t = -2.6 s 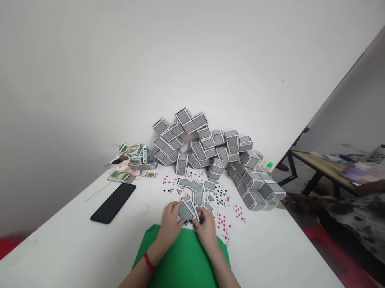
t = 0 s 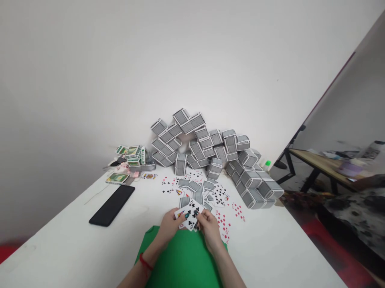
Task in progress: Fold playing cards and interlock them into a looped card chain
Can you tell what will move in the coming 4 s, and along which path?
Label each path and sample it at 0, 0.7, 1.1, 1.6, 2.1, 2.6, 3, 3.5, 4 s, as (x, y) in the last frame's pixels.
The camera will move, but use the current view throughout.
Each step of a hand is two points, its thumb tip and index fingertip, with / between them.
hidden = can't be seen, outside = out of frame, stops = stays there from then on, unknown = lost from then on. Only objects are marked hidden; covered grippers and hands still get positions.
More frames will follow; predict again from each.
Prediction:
pair of grey-backed playing cards: (190, 215) (191, 221) (190, 222) (189, 220) (190, 221) stops
left hand: (188, 216)/(185, 217) (187, 216)/(187, 219) (188, 221)/(188, 218) (184, 216)/(184, 212) (186, 219)/(187, 210) (188, 218)/(189, 213) (184, 215)/(191, 215) (186, 216)/(193, 221) (188, 217)/(188, 226)
right hand: (197, 213)/(199, 218) (194, 218)/(202, 223) stops

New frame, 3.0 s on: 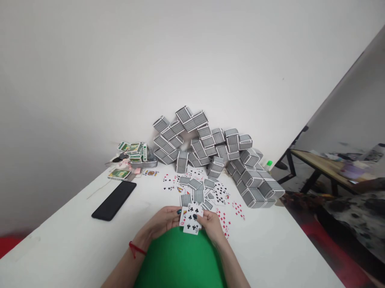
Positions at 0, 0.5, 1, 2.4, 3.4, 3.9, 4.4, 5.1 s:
left hand: (185, 212)/(192, 213) (187, 214)/(193, 218) (188, 214)/(189, 223) (187, 216)/(190, 211) (182, 209)/(184, 216) (180, 209)/(182, 215) (185, 215)/(188, 218) (187, 212)/(188, 217)

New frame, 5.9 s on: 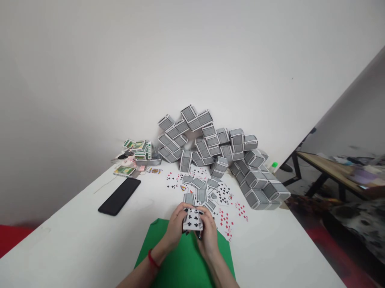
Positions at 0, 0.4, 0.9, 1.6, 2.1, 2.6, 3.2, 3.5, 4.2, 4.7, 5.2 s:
pair of grey-backed playing cards: (192, 220) (194, 222) (195, 226) (188, 225) (190, 224) (184, 225) (194, 213) (192, 211) (192, 211) (187, 219) (188, 219)
left hand: (189, 214)/(191, 212) (187, 217)/(189, 221) (188, 217)/(188, 216) (187, 212)/(189, 211) (195, 212)/(193, 215) (190, 210)/(185, 218) (192, 211)/(198, 214) (190, 206)/(195, 213) (191, 210)/(191, 215) (183, 205)/(184, 211) (184, 205)/(188, 208)
right hand: (200, 216)/(198, 213) (198, 219)/(194, 209) (201, 218)/(195, 216) (196, 213)/(198, 226) (196, 216)/(196, 228) (189, 222)/(186, 227) (201, 211)/(198, 221) (200, 212)/(196, 223) (201, 210)/(198, 215) (192, 215)/(190, 227) (194, 213)/(194, 228)

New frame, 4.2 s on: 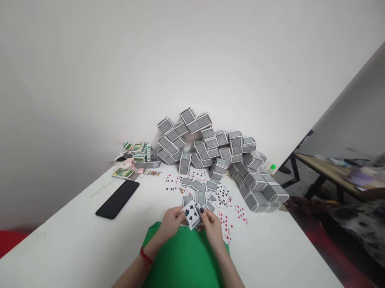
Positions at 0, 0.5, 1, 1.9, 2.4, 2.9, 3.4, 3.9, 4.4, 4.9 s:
pair of grey-backed playing cards: (191, 214) (186, 222) (187, 222) (190, 219) (187, 226) (191, 223) (185, 229) (193, 219) (192, 224) (195, 219)
left hand: (190, 213)/(190, 219) (182, 208)/(183, 214) (183, 208)/(187, 211) (187, 212)/(192, 209) (184, 216)/(183, 219) (191, 215)/(188, 217) (188, 215)/(184, 221) (188, 215)/(191, 212) stops
right hand: (200, 213)/(197, 218) (191, 218)/(189, 231) (193, 216)/(193, 231) (199, 216)/(193, 213) (199, 216)/(192, 215) (195, 216)/(191, 223) (192, 220)/(188, 226) (195, 220)/(194, 211) (197, 218)/(189, 217) (200, 212)/(194, 212)

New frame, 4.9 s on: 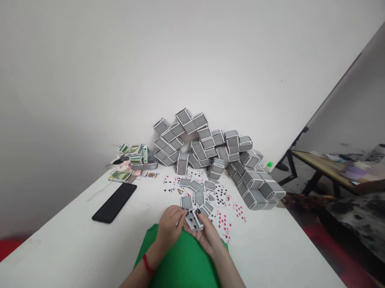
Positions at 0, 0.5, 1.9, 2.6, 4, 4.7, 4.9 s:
pair of grey-backed playing cards: (193, 220) (192, 211) (198, 218) (194, 218) (193, 221) (195, 217) (194, 222)
left hand: (184, 215)/(189, 214) (178, 209)/(178, 210) (194, 226)/(199, 219) (188, 229)/(194, 210) (189, 230)/(196, 210) (188, 212)/(194, 217) (192, 222)/(198, 224)
right hand: (198, 212)/(192, 212) (205, 209)/(202, 209) (203, 211)/(202, 208) (200, 212)/(199, 207) (193, 215)/(192, 219) (190, 229)/(199, 202) (189, 237)/(195, 203)

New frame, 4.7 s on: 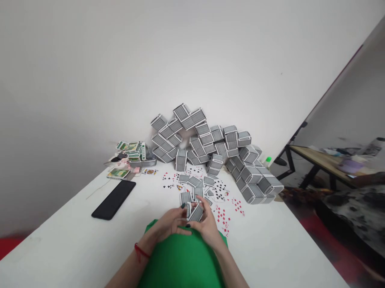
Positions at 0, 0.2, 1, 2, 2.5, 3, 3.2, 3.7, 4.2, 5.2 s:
pair of grey-backed playing cards: (194, 212) (193, 217) (192, 212) (189, 214) (189, 216) (191, 210) (188, 216) (191, 219) (190, 219) (192, 187)
left hand: (187, 208)/(193, 212) (191, 217)/(197, 219) (191, 226)/(192, 206) (182, 220)/(192, 206) (184, 223)/(194, 208) unknown
right hand: (189, 224)/(198, 197) (188, 231)/(194, 199) (193, 220)/(196, 198) (195, 215)/(193, 223) (195, 214)/(197, 228) (195, 209)/(199, 221) (192, 211)/(195, 224) (195, 210)/(193, 221) (195, 210)/(192, 220) (206, 211)/(210, 198)

